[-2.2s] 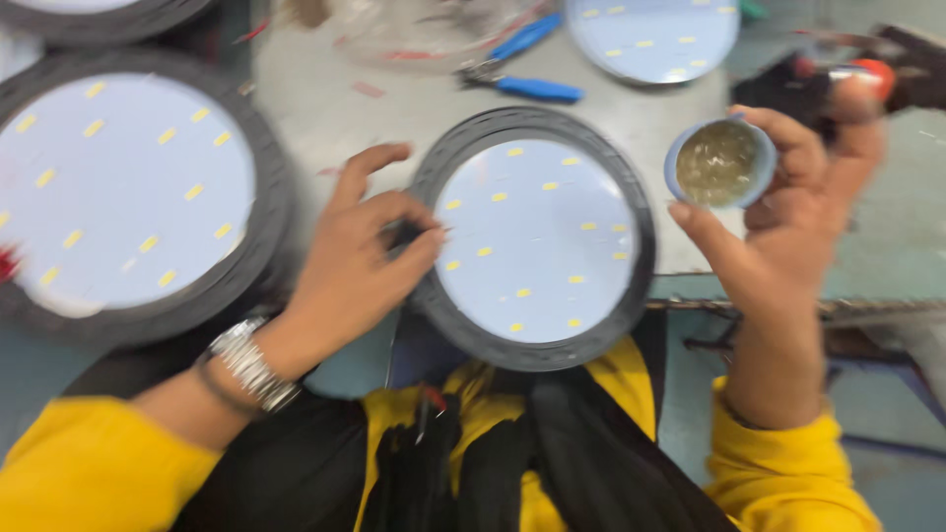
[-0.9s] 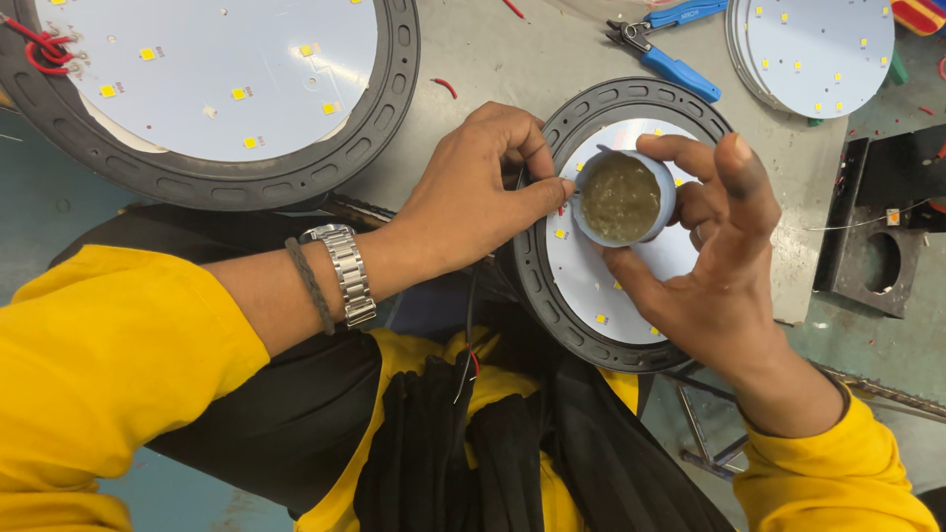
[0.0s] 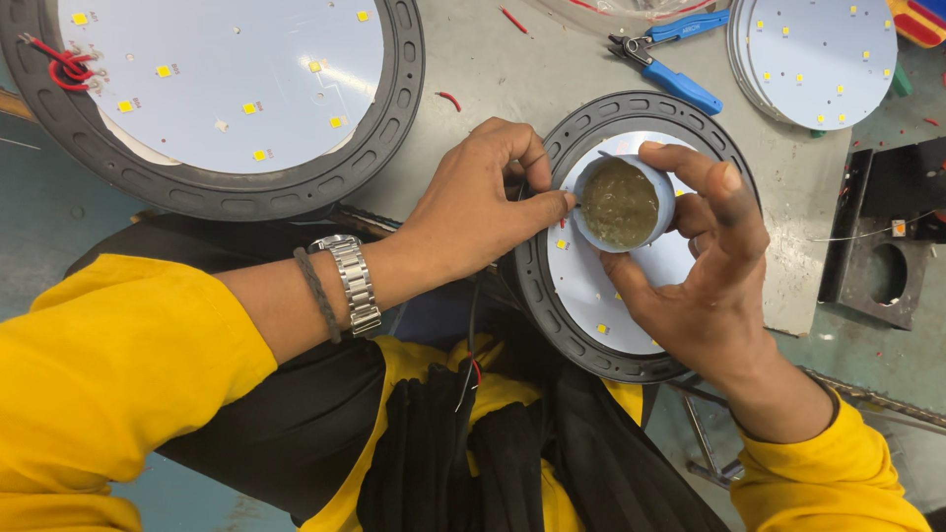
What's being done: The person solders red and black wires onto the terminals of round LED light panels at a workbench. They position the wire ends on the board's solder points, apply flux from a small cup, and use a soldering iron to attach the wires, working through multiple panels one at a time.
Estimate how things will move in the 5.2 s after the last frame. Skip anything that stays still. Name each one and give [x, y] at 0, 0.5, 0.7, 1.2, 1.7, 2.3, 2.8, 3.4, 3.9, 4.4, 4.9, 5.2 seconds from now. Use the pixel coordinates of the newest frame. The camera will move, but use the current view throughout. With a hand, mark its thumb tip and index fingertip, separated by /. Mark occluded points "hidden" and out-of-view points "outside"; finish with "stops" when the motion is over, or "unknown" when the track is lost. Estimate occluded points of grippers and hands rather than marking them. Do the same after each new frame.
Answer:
small blue flux cup: [622, 202] [622, 193] [623, 191] [624, 216] [637, 231] [637, 220] [626, 225] [621, 218] [632, 219] [640, 209] [651, 175] [636, 201]
left hand: [568, 205]/[531, 194] [568, 206]/[528, 195] [566, 205]/[530, 194] [568, 200]/[530, 193] [565, 202]/[530, 193] [562, 211]/[556, 199] stops
right hand: [599, 241]/[722, 168] [598, 232]/[716, 162] [600, 231]/[718, 156] [613, 252]/[727, 190] [625, 269]/[739, 206] [640, 253]/[702, 171] [663, 246]/[662, 274] [648, 237]/[656, 274] [655, 233]/[693, 258] [634, 242]/[750, 93] [654, 220]/[803, 46] [649, 233]/[727, 151]

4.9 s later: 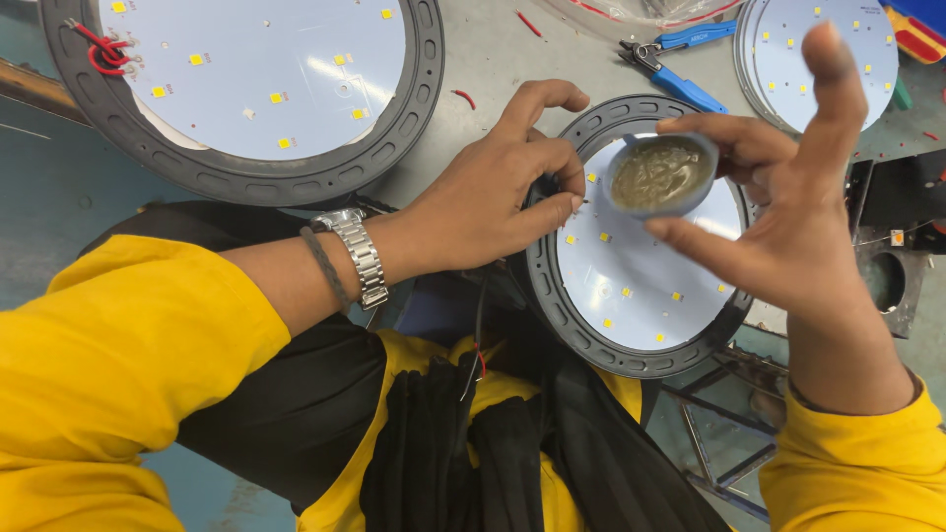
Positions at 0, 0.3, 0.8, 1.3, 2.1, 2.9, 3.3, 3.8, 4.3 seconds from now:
small blue flux cup: [659, 174] [645, 197] [646, 214] [840, 205] [781, 267] [756, 264] [765, 261] stops
cable with red and black wire ends: [576, 204] [573, 206] [573, 206] [581, 206] [549, 209] stops
left hand: [571, 209]/[562, 196] [573, 205]/[568, 196] [569, 205]/[565, 195] [570, 209]/[558, 199] [549, 204]/[532, 202] [545, 202]/[527, 201] stops
right hand: [660, 219]/[810, 51] [655, 231]/[737, 146] [661, 235]/[712, 199] [785, 245]/[882, 190] [759, 288]/[766, 276] [729, 283]/[744, 273] [730, 281]/[785, 259] [727, 289]/[797, 264] [728, 289]/[800, 263]

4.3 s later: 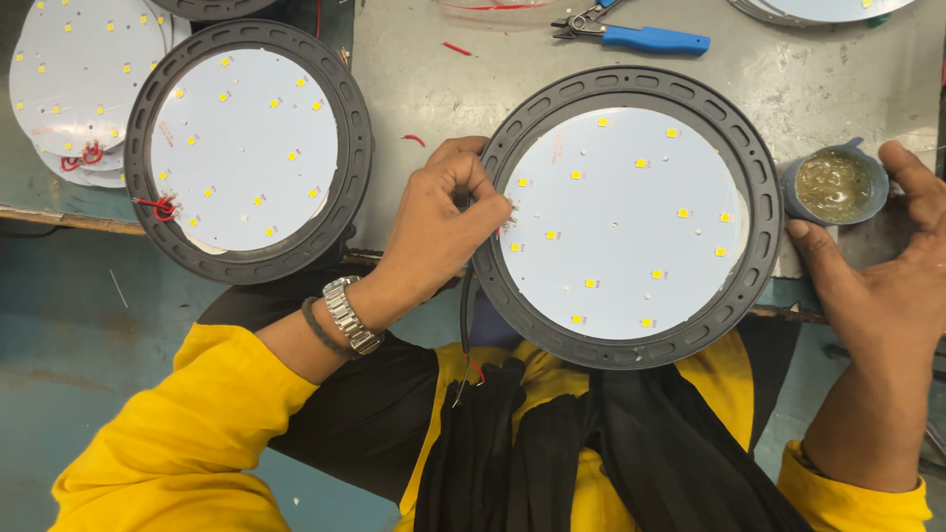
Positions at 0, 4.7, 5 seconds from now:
cable with red and black wire ends: [507, 216] [505, 221] [488, 232]
right hand: [797, 233]/[888, 178] [876, 62]/[834, 57] [792, 172]/[770, 142]

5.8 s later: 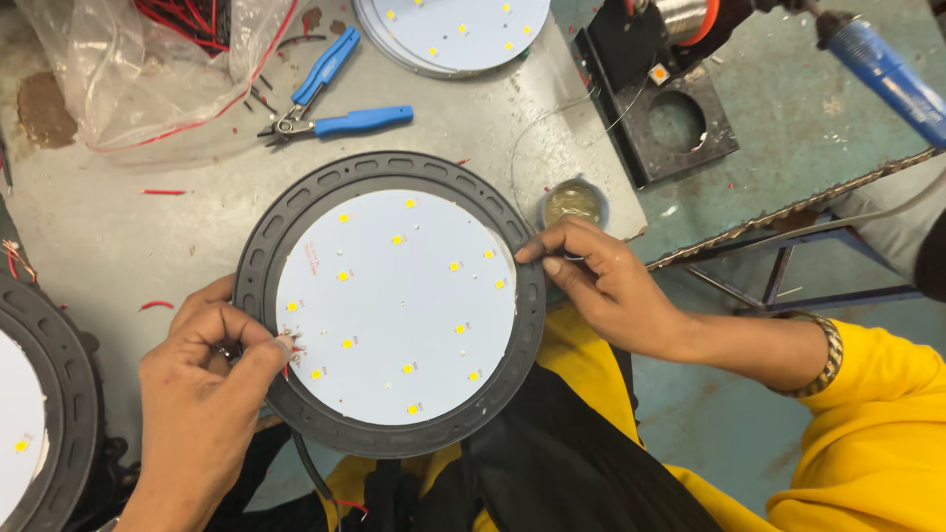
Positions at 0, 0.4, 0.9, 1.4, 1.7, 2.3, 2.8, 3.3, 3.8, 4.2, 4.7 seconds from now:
blue-handled soldering iron: [875, 66] [875, 66] [875, 66] [875, 66] [875, 66] [875, 66] [875, 66] [893, 94] [914, 205] [789, 231] [762, 247]
thin solder wire: [517, 160] [501, 135] [506, 132] [506, 132] [506, 132] [513, 195] hidden hidden hidden hidden [563, 208]
cable with red and black wire ends: [288, 352] [291, 346] [290, 349] [284, 354] [287, 352] [285, 354] [283, 356] [282, 354] [263, 370] [269, 366] [286, 356]
left hand: [282, 346]/[275, 352] [282, 342]/[274, 349] [282, 344]/[270, 344] [278, 346]/[266, 353] [278, 348]/[268, 351] [278, 350]/[269, 355] [276, 350]/[266, 354] [275, 346]/[263, 353] [259, 357]/[246, 364] [261, 358]/[250, 356] [276, 351]/[267, 358]
right hand: [550, 263]/[530, 254] [544, 187]/[540, 133] [822, 16]/[770, 108] [762, 94]/[732, 163] [544, 200]/[551, 172] [538, 190]/[515, 176] [766, 166]/[803, 116] [864, 71]/[868, 74] outside/[910, 223] [833, 208]/[812, 224] [846, 221]/[803, 237]

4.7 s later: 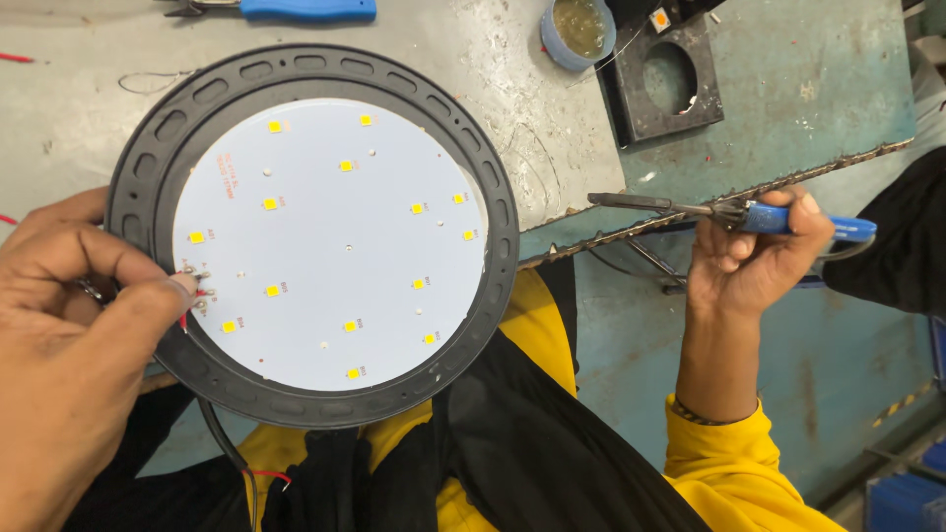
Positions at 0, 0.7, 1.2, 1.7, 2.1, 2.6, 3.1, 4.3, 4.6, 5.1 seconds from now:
blue-handled soldering iron: [746, 217] [699, 321] [685, 312] [752, 206] [728, 139] [467, 179] [395, 215] [416, 200] [411, 199] [401, 204]
cable with red and black wire ends: [192, 296] [196, 298] [196, 298] [206, 293] [235, 250] [238, 246] [236, 259] stops
left hand: [179, 288]/[166, 296] [182, 277]/[174, 287] [182, 278]/[174, 287] [199, 278]/[178, 288] [223, 251]/[195, 255] [224, 238]/[190, 260] [227, 229]/[190, 259] [230, 233]/[184, 265] stops
right hand: [810, 203]/[768, 215] [749, 365]/[755, 330] [731, 347]/[730, 309] [814, 198]/[779, 202] [782, 118]/[743, 143] [624, 119]/[599, 134] [576, 123]/[555, 139] [586, 113]/[565, 129] [576, 115]/[558, 140] [571, 118]/[555, 134]

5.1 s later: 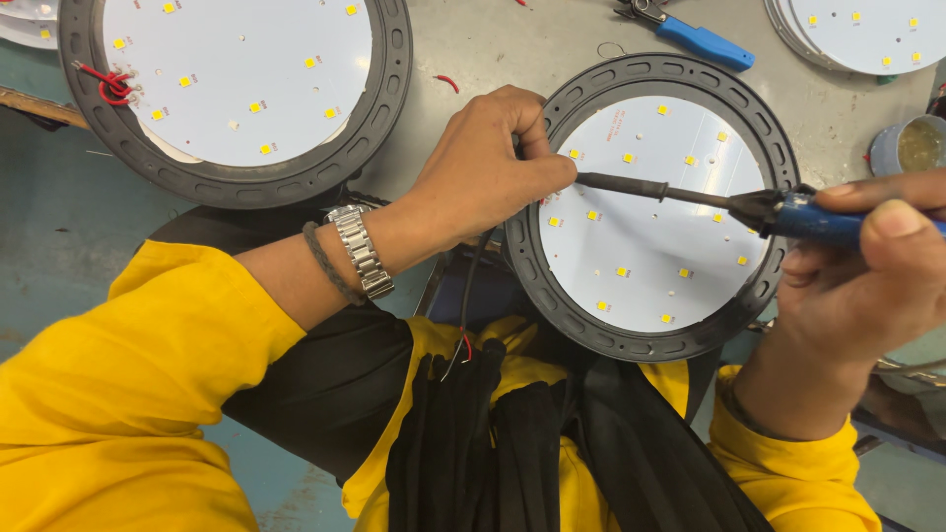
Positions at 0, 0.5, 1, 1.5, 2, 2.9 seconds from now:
blue-handled soldering iron: [776, 213] [753, 230] [786, 223] [804, 214] [833, 243] [793, 248]
left hand: [563, 175]/[521, 179] [559, 175]/[517, 178] [559, 176]/[518, 180] [557, 176]/[520, 180] [515, 201]/[529, 173] [525, 215]/[518, 202]
right hand: [894, 230]/[855, 236] [866, 246]/[827, 251] [900, 243]/[853, 251] [907, 249]/[851, 241] [931, 303]/[874, 271] [887, 326]/[813, 301]

